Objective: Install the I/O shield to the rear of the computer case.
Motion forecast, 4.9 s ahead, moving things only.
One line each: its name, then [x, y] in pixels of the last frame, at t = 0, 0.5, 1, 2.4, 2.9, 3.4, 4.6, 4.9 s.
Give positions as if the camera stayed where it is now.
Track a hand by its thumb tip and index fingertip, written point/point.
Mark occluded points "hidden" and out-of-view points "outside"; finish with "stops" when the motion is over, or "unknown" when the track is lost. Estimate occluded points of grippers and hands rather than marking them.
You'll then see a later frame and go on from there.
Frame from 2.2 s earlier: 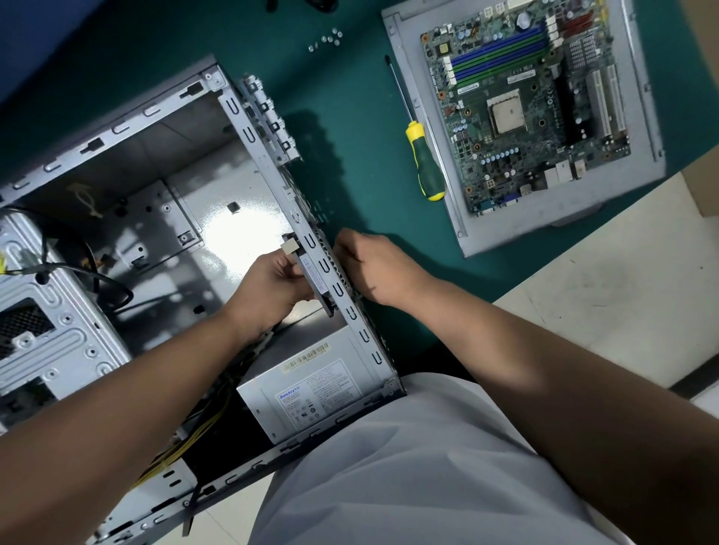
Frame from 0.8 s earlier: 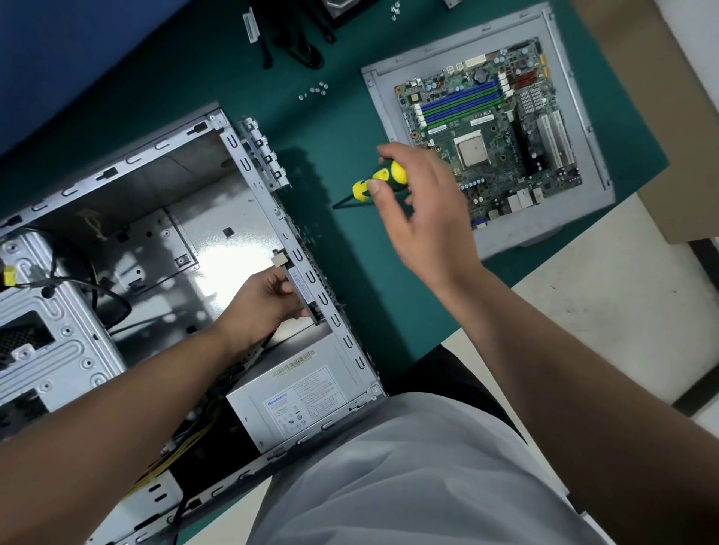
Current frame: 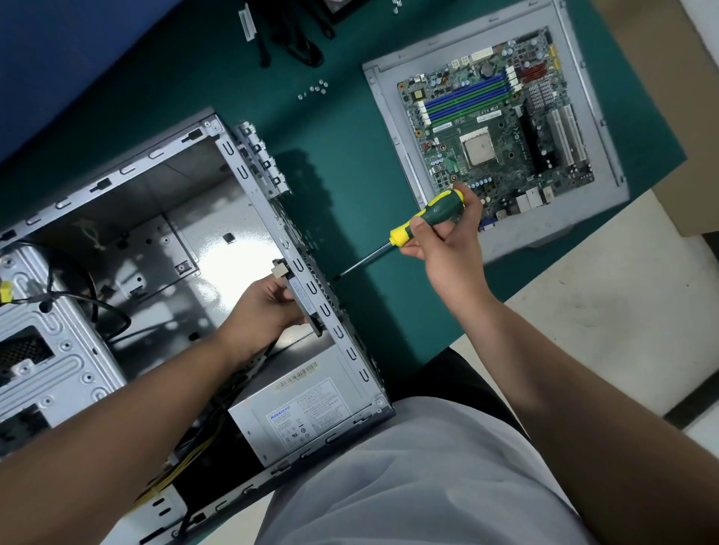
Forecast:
right hand: [418, 221]/[452, 190] [413, 224]/[445, 195] [416, 229]/[448, 200] [431, 183]/[434, 218] [433, 181]/[423, 197] [432, 210]/[431, 205] [427, 178]/[433, 217] [433, 185]/[425, 200]

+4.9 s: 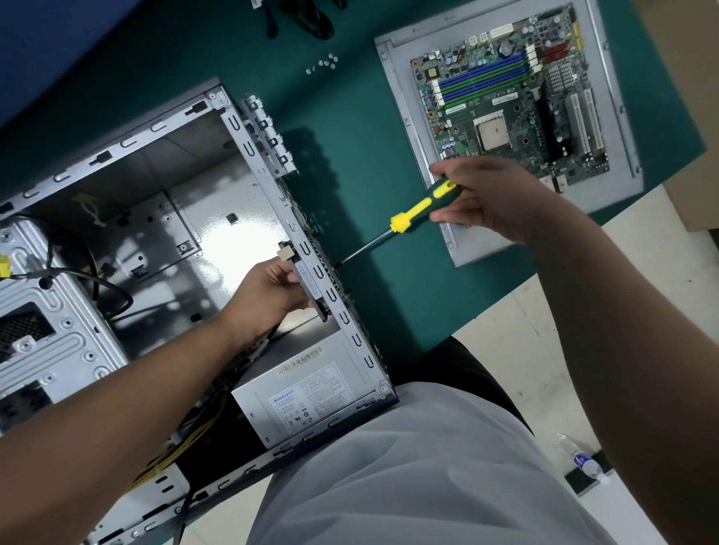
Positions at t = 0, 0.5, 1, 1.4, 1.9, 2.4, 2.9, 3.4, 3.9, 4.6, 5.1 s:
yellow and green screwdriver: [400, 224] [398, 222] [399, 223] [368, 199] [363, 208] stops
left hand: [308, 299]/[305, 297] [309, 298]/[305, 297] [312, 298]/[315, 295] [310, 300]/[319, 293] [312, 301]/[319, 287] [316, 299]/[324, 276] [313, 301]/[325, 277] [312, 299]/[325, 290] [316, 299]/[325, 300] [317, 302]/[331, 300] [318, 301]/[327, 293]
right hand: [444, 171]/[435, 187] [438, 170]/[438, 192] [444, 173]/[446, 194] [410, 219]/[414, 201] [377, 198]/[388, 175] [322, 65]/[317, 53] [326, 85]/[324, 87] [361, 254]/[351, 250] [348, 291]/[347, 287] stops

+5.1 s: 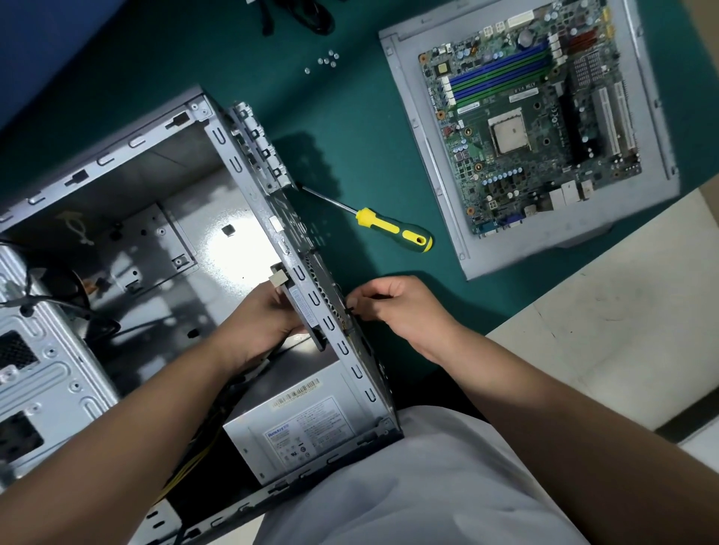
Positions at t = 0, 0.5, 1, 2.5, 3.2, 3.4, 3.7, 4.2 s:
yellow and green screwdriver: [366, 217] [366, 217] [366, 217] [366, 217] [366, 216] [365, 211] [389, 212] [417, 217]
right hand: [348, 305]/[345, 304] [347, 306]/[346, 302] [349, 306]/[345, 305] [355, 310]/[345, 302] [396, 250]/[398, 219] [397, 243]/[398, 210] [395, 213]/[412, 172] [432, 199]/[472, 153]

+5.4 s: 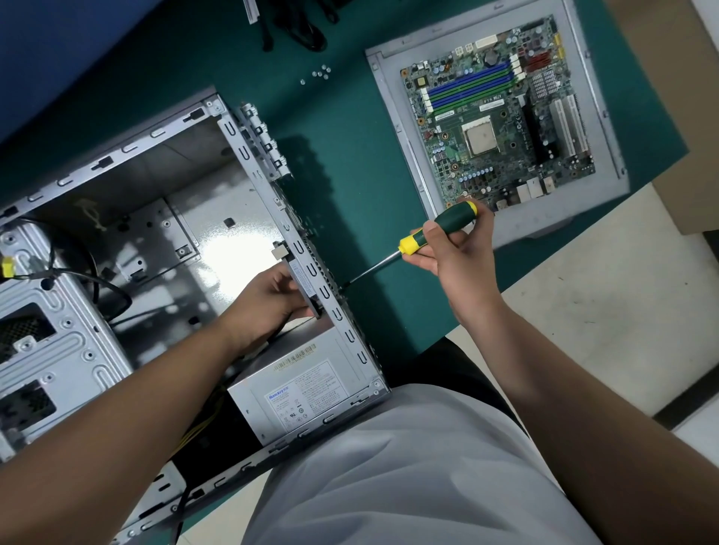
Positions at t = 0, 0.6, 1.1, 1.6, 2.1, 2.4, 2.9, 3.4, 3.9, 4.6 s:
yellow and green screwdriver: [409, 245] [407, 248] [404, 251] [405, 241] [407, 243] [404, 240] [402, 238] [408, 244] [402, 237] [398, 233]
left hand: [303, 311]/[310, 300] [307, 307]/[318, 296] [308, 305]/[315, 291] [307, 308]/[318, 294] [306, 309]/[317, 296] [308, 306]/[318, 291] [312, 306]/[321, 288] [313, 310]/[322, 294] [315, 305]/[323, 288] [316, 305]/[323, 287]
right hand: [429, 225]/[453, 203] [431, 231]/[454, 209] [427, 236]/[452, 208] [429, 210]/[438, 209] [440, 206]/[444, 216] [438, 177]/[435, 214] [437, 180]/[432, 206] [442, 201]/[428, 201] [432, 202]/[423, 201] [432, 187]/[419, 183]

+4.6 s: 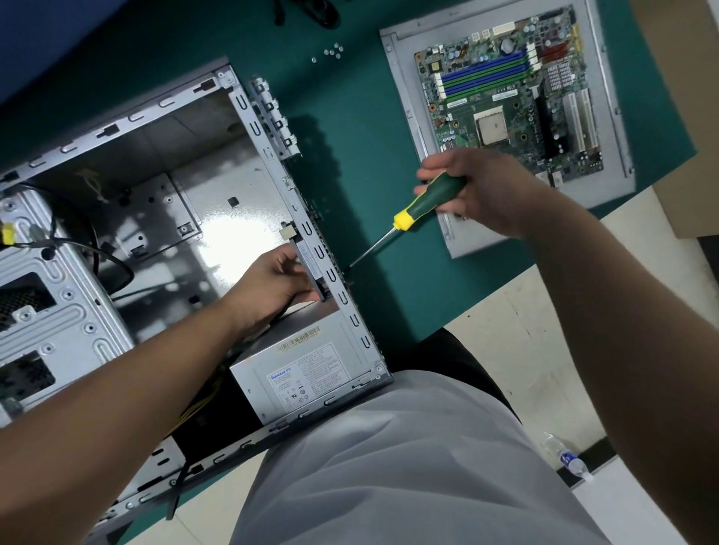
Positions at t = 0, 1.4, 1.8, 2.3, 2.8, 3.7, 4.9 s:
right hand: [440, 175]/[426, 171] [432, 164]/[426, 186] [426, 177]/[419, 181] [427, 167]/[419, 175] [427, 151]/[428, 188] [429, 166]/[441, 204] [442, 191]/[422, 193]

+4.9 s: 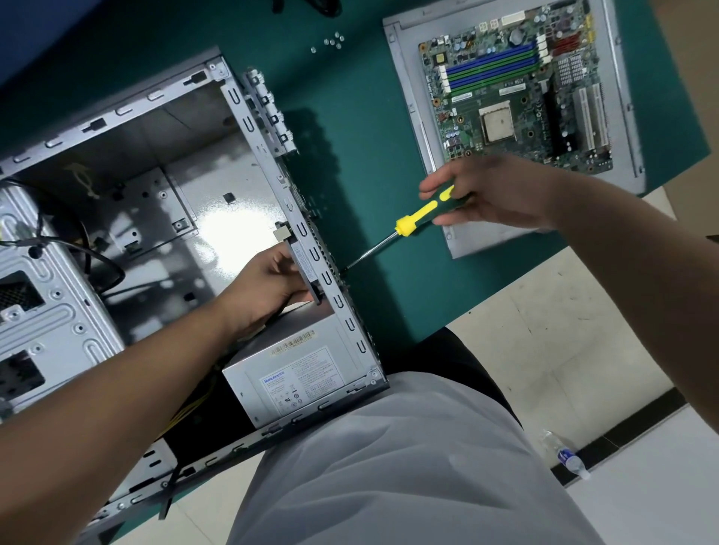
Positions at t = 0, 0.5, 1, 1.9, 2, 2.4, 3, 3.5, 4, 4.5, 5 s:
yellow and green screwdriver: [406, 226] [404, 223] [406, 226] [426, 187] [430, 180] [414, 217] [389, 422] stops
black fan cable with white connector: hidden hidden hidden [311, 278] [306, 280] [303, 293] [289, 295] [294, 291] [310, 286] [316, 284] [300, 269]
left hand: [312, 287]/[318, 274] [311, 289]/[319, 276] [311, 289]/[317, 279] [297, 298]/[300, 284] [294, 305]/[300, 287] [286, 301]/[295, 308] [241, 280]/[312, 301] [254, 266]/[306, 301] [290, 289]/[301, 299] [308, 304]/[316, 306] [312, 285]/[312, 304]
right hand: [447, 188]/[426, 190] [437, 186]/[422, 182] [444, 181]/[428, 192] [462, 194]/[453, 188] [451, 206]/[447, 198] [417, 237]/[436, 217] [277, 314]/[278, 271] [305, 294]/[301, 283] [335, 307]/[319, 300] [334, 286]/[312, 288] [316, 270]/[288, 258]

